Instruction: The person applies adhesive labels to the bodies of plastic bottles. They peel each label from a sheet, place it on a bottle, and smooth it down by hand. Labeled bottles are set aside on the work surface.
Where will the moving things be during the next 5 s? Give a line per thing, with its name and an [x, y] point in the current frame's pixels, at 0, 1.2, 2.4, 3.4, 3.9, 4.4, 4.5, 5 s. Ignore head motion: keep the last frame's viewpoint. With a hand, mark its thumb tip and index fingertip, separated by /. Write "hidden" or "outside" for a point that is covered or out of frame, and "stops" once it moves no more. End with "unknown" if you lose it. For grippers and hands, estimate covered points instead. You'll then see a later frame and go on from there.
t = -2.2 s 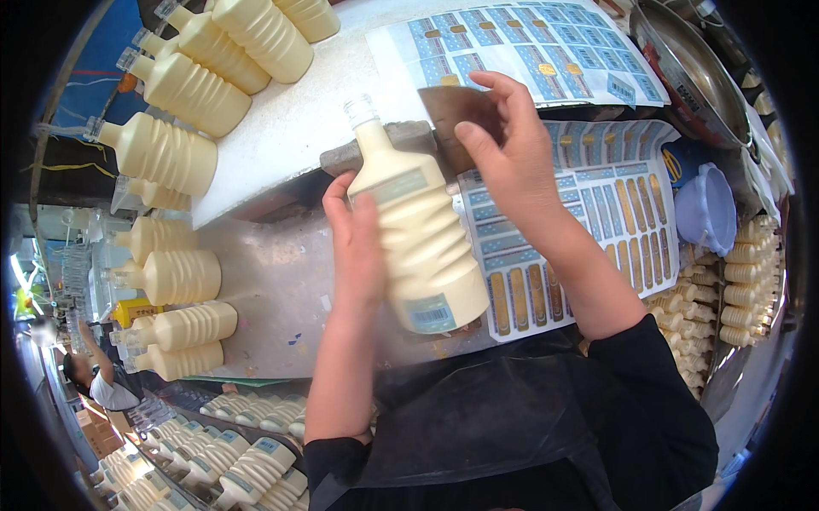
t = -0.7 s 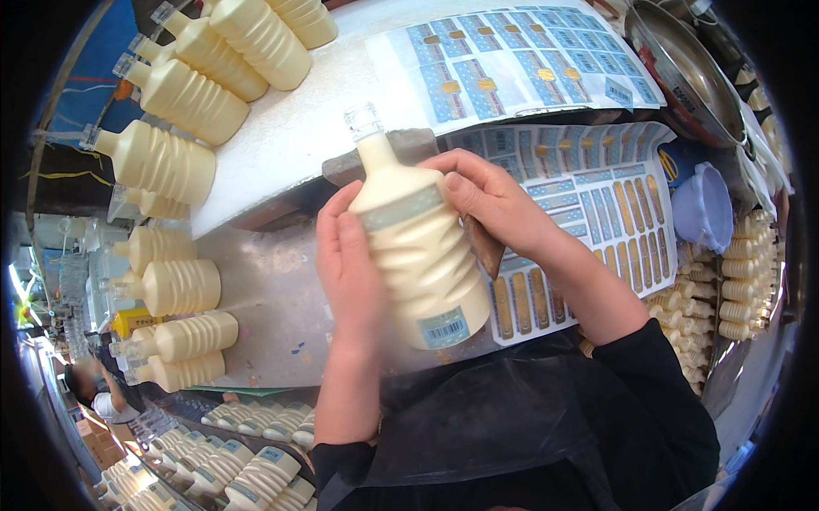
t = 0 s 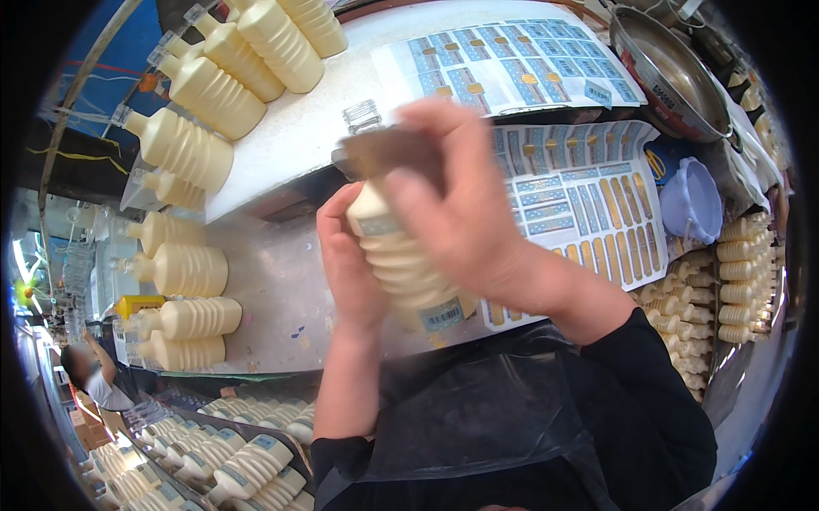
cream ribbed bottle with barcode label: [403, 255] [405, 227] stops
brown flat scraper card: [390, 153] [488, 214] [467, 232] [455, 231] [454, 236] [457, 233] [456, 234] [451, 230]
left hand: [336, 226]/[351, 188] [381, 205]/[356, 174] [398, 172]/[365, 168] [382, 178]/[387, 165] stops
right hand: [411, 165]/[419, 111] [458, 151]/[445, 167] [417, 171]/[421, 168] [430, 172]/[429, 166] [431, 180]/[430, 165] [427, 181]/[428, 169] [429, 178]/[430, 167] [426, 167]/[425, 153]

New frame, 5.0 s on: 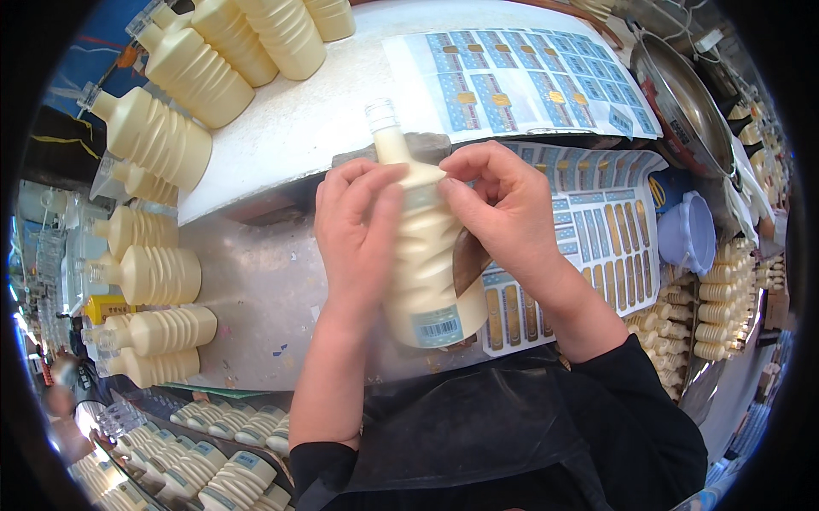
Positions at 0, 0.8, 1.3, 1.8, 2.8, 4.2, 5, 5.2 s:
brown flat scraper card: [468, 259] [468, 260] [455, 263] [482, 251] [477, 261] [493, 160] [434, 148] [455, 145]
left hand: [396, 192]/[398, 175] [398, 192]/[400, 174] [381, 191]/[393, 166] [403, 198]/[395, 170] [413, 199]/[399, 172] [375, 194]/[389, 171] [408, 249]/[367, 189] [410, 270]/[355, 207]
right hand: [446, 186]/[445, 168] [448, 189]/[457, 156] [421, 187]/[444, 167] [443, 172]/[439, 168] [432, 182]/[432, 174] [503, 127]/[478, 126] [452, 137]/[455, 103] [462, 138]/[467, 108]

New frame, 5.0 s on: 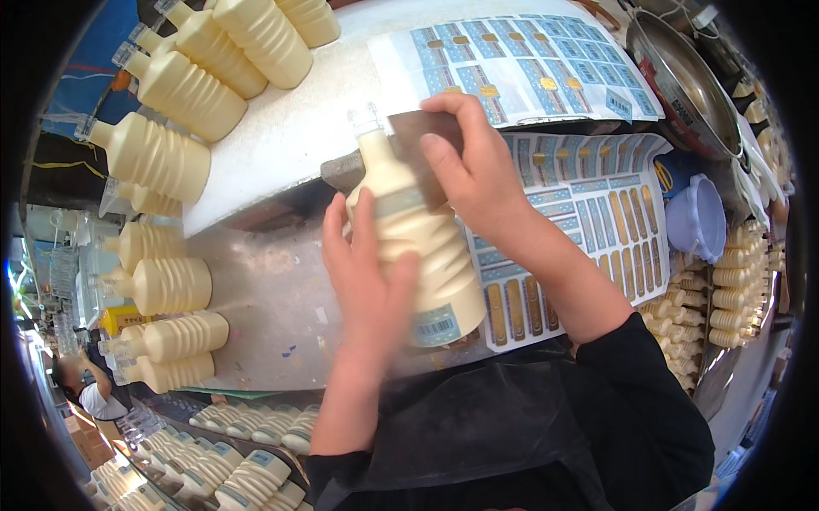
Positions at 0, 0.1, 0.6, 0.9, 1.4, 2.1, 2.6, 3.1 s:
cream ribbed bottle with barcode label: [416, 250] [414, 248] [409, 259] [417, 248] [414, 247] [419, 248] [421, 280] [389, 412]
brown flat scraper card: [421, 147] [444, 141] [352, 141] [443, 140] [428, 141] [431, 140] [502, 139] [490, 123]
left hand: [403, 249]/[358, 192] [406, 270]/[349, 210] [426, 263]/[366, 210] [418, 264]/[369, 212] [415, 265]/[365, 210] [399, 214]/[361, 181] [383, 190]/[382, 151] [398, 407]/[347, 388]
right hand: [437, 134]/[439, 99] [450, 134]/[454, 102] [368, 155]/[359, 122] [448, 137]/[450, 100] [436, 132]/[435, 97] [438, 130]/[434, 95] [508, 139]/[511, 92] [514, 124]/[491, 81]

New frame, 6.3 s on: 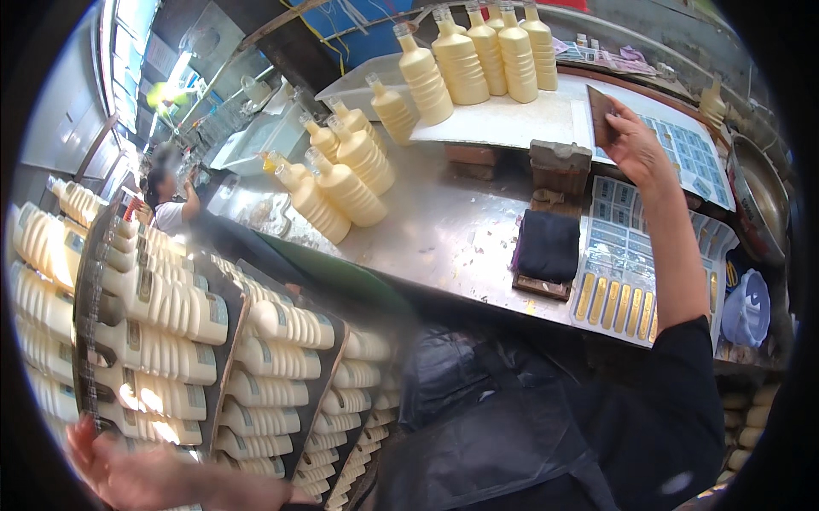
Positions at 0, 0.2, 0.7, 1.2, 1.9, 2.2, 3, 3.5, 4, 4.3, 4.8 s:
brown flat scraper card: [600, 118] [656, 154] [667, 212] [578, 268] [604, 275] hidden hidden [630, 336] [611, 330] [612, 321] [617, 316]
cream ribbed plastic bottle: [349, 194] [349, 194] [370, 191] [532, 197] [563, 209] stops
left hand: [148, 405]/[102, 365] [319, 169]/[272, 136] [345, 166]/[335, 167] [535, 122]/[513, 130] [563, 219]/[544, 189] [559, 220]/[537, 191] [545, 236]/[530, 205] [559, 251]/[555, 219] [589, 306]/[595, 298] [589, 306]/[598, 296] [605, 290]/[621, 260]
right hand: [611, 112]/[605, 96] [662, 145]/[650, 125] [650, 171]/[641, 191] [554, 230]/[569, 188] [603, 231]/[605, 222] [614, 322]/[617, 311] [606, 347]/[612, 330] [635, 301]/[640, 288] [620, 309]/[623, 284] [618, 287]/[621, 275] [620, 282]/[623, 278]

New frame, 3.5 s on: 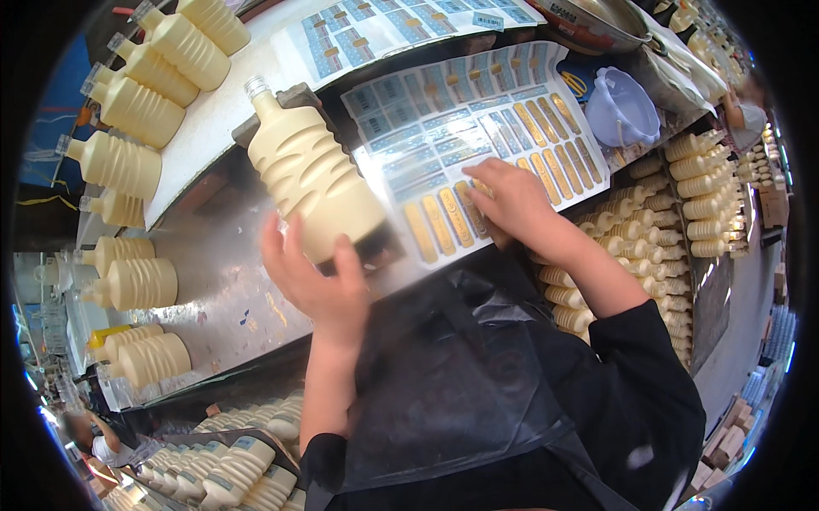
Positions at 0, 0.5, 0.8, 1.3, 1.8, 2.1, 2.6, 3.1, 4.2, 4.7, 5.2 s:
brown flat scraper card: [496, 230] [470, 234] [464, 228] [466, 221] [511, 232] [432, 196] [366, 158] [366, 151] [366, 166] [365, 151] [357, 167]
blue patterned label strip: hidden hidden [412, 180] [406, 175] [446, 202] [343, 175] [297, 150] stops
left hand: [342, 237]/[306, 213] [428, 235]/[427, 223] [428, 236]/[428, 219] [430, 210]/[423, 168] [435, 217]/[425, 214] [316, 190]/[315, 192] [257, 155]/[261, 151] [261, 154]/[263, 147] [266, 153]/[265, 149] [253, 160]/[263, 150] [254, 157]/[263, 145]
right hand: [474, 193]/[468, 175] [463, 207]/[446, 180] [443, 191]/[436, 175] [441, 186]/[441, 179] [461, 197]/[454, 190] [363, 148]/[367, 154] [310, 122]/[321, 130] [310, 118]/[320, 129] [307, 127]/[323, 121] [308, 115]/[320, 116] [301, 134]/[333, 116]

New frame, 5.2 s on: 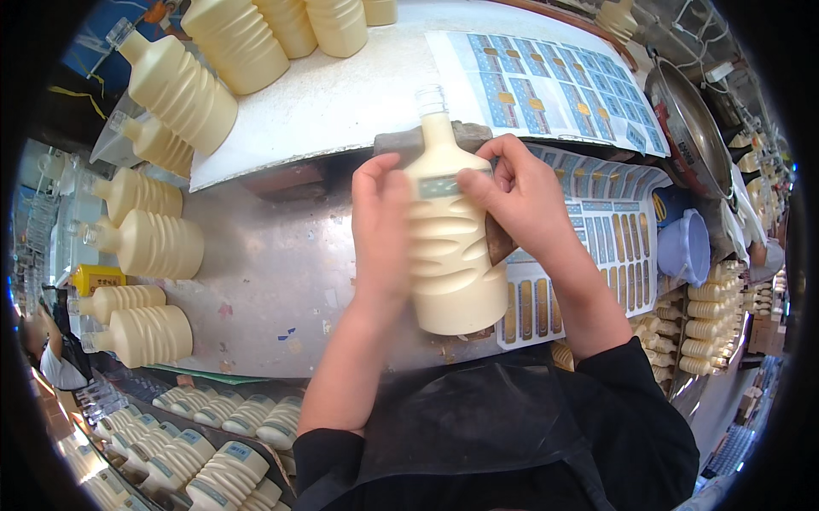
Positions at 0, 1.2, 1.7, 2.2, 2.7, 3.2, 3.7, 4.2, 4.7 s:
brown flat scraper card: [499, 239] [525, 228] [516, 239] [516, 232] [513, 242] [513, 256] [500, 255] [502, 254] [511, 245]
left hand: [394, 175]/[401, 161] [384, 183]/[404, 166] [418, 180]/[410, 167] [414, 172]/[414, 165] [411, 172]/[403, 166] [390, 176]/[397, 166] [381, 177]/[399, 168] [390, 176]/[407, 166] [376, 174]/[410, 166]
right hand: [460, 177]/[485, 167] [491, 158]/[476, 162] [473, 174]/[474, 168] [485, 158]/[465, 162] [477, 168]/[458, 156] [484, 178]/[458, 157] [470, 182]/[456, 169] [468, 180]/[460, 166] [477, 165]/[462, 159]

